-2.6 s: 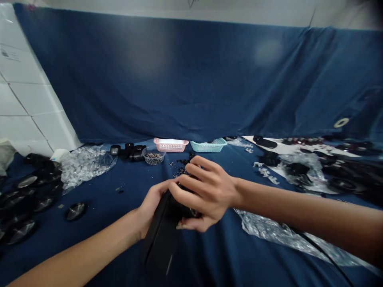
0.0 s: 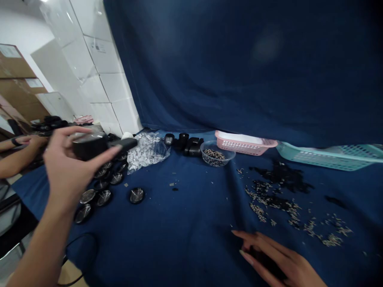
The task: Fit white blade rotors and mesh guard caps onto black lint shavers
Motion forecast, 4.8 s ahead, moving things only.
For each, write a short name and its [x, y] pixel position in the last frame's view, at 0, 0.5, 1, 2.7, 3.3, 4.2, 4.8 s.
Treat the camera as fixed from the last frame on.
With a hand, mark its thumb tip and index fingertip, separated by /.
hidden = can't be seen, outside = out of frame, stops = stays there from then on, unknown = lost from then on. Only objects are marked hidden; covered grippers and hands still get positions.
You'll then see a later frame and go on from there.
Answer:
black lint shaver: [194, 144] [194, 144] [194, 144] [184, 136] [306, 272] [277, 279] [274, 269]

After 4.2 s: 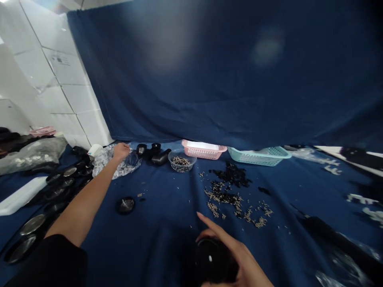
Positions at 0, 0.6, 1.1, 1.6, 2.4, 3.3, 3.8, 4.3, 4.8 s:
black lint shaver: [212, 265] [210, 256] [208, 248] outside outside outside outside outside [218, 280]
white blade rotor: hidden hidden [144, 142] [210, 210] [230, 224] [223, 232] [217, 240] [220, 237] [242, 212]
left hand: [134, 147]/[131, 145] [135, 146]/[132, 145] [144, 139]/[145, 141] [210, 214]/[204, 213] [214, 218]/[212, 214] [217, 243]/[215, 221] [219, 247]/[217, 241] [219, 244]/[212, 225] [208, 270]/[211, 231]

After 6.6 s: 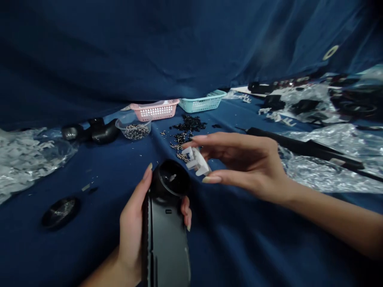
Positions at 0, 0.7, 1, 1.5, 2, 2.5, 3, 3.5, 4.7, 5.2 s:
black lint shaver: [168, 227] [165, 238] [164, 246] [162, 251] [178, 257] [175, 249] [181, 236] [178, 235] [153, 243] hidden
white blade rotor: [196, 160] [212, 141] [206, 154] [198, 164] [194, 181] [194, 181] [193, 182] [188, 180] [166, 169] hidden
left hand: [154, 167]/[185, 181] [149, 169]/[184, 175] [149, 169]/[184, 179] [153, 169]/[183, 176] [160, 172]/[198, 184] [160, 170]/[199, 179] [169, 173]/[194, 180] [162, 176]/[194, 198] [144, 169]/[177, 179] [149, 209]/[213, 269]
right hand: [205, 182]/[198, 138] [227, 144]/[211, 119] [219, 161]/[201, 134] [206, 178]/[193, 149] [203, 195]/[187, 170] [201, 195]/[186, 174] [200, 198]/[186, 169] [192, 200]/[179, 170] [237, 193]/[210, 198] [117, 209]/[102, 177]

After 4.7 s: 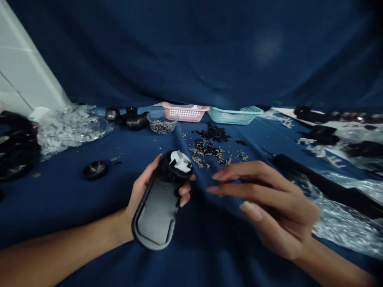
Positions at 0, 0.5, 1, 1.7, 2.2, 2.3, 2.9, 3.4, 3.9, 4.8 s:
black lint shaver: [160, 203] [157, 267] [156, 241] [156, 218] [155, 207] [155, 206] [159, 211] [159, 210] [169, 215] [179, 225]
white blade rotor: [180, 162] [211, 272] [190, 209] [178, 171] [176, 168] [177, 168] [180, 170] [181, 172] [194, 178] hidden
round black mesh guard cap: [95, 170] [95, 170] [98, 163] [213, 151] [205, 173] [206, 173] [208, 173] [209, 174] [208, 179] [206, 191]
left hand: [162, 157]/[188, 171] [164, 179]/[198, 234] unknown
right hand: [234, 193]/[210, 191] [135, 180]/[129, 153] [84, 183]/[82, 159] [208, 164]/[211, 142] [203, 193]/[201, 153] [203, 192]/[203, 158] [204, 191]/[204, 154] [205, 196]/[208, 161] [204, 203]/[202, 158] [205, 226]/[200, 170]

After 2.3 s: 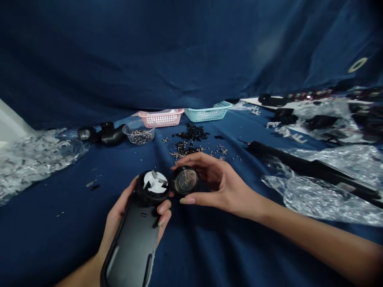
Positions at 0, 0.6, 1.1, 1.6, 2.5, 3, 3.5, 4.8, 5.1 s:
black lint shaver: [135, 233] [140, 238] [141, 236] [150, 240] [165, 248] [163, 224] [180, 242] [153, 255] [146, 252]
white blade rotor: [155, 182] [159, 184] [161, 184] [172, 189] hidden hidden hidden hidden hidden
round black mesh guard cap: [186, 180] [187, 180] [187, 182] [187, 188] [186, 201] [185, 201] hidden [186, 212] [182, 210]
left hand: [143, 180]/[161, 186] [145, 180]/[166, 193] [147, 182]/[167, 194] [155, 181]/[176, 205] [159, 192]/[180, 214] [166, 202]/[165, 189] [200, 237]/[191, 201] [158, 192]/[185, 229] [157, 189]/[184, 219]
right hand: [181, 205]/[176, 167] [182, 204]/[177, 163] [183, 209]/[181, 169] [183, 217]/[173, 168] [188, 244]/[173, 182] [174, 232]/[175, 193] [184, 183]/[213, 219] [188, 258]/[170, 200] [192, 242]/[170, 195]

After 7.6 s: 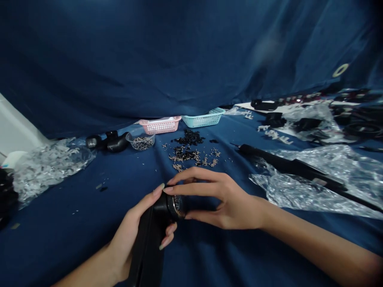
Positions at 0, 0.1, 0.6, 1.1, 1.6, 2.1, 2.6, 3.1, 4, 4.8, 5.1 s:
black lint shaver: [151, 238] [151, 236] [159, 232] [149, 232] [146, 236] [157, 218] [185, 232] [156, 207] [166, 243] [178, 233] [196, 215]
round black mesh guard cap: [177, 204] [176, 206] [180, 197] [170, 192] [172, 198] [178, 189] [180, 185] [181, 182] [196, 221] [179, 184] [171, 179]
left hand: [162, 186]/[174, 200] [161, 186]/[175, 204] [167, 194]/[172, 193] [154, 193]/[163, 193] [158, 188]/[174, 203] [169, 209]/[166, 183] [190, 228]/[197, 201] [169, 182]/[167, 179] [176, 197]/[194, 204] [175, 193]/[182, 193] [176, 195]/[177, 182]
right hand: [184, 219]/[165, 192] [182, 225]/[166, 188] [172, 206]/[191, 206] [176, 204]/[171, 173] [177, 220]/[167, 185] [173, 191]/[177, 197] [194, 185]/[193, 215] [181, 175]/[181, 185] [186, 246]/[175, 202] [175, 194]/[178, 173] [177, 189]/[174, 172]

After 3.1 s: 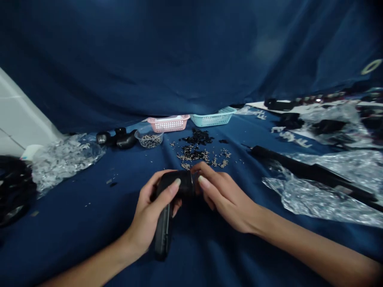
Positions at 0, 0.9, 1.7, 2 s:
black lint shaver: [168, 206] [181, 243] [192, 234] [209, 217]
round black mesh guard cap: [194, 183] [211, 224] [191, 184] [183, 179]
left hand: [182, 182]/[179, 179] [190, 198]/[207, 206] [188, 193]/[195, 194] [188, 195]/[190, 182]
right hand: [196, 176]/[193, 186] [203, 248]/[188, 202] [188, 195]/[190, 174] [190, 190]/[186, 172]

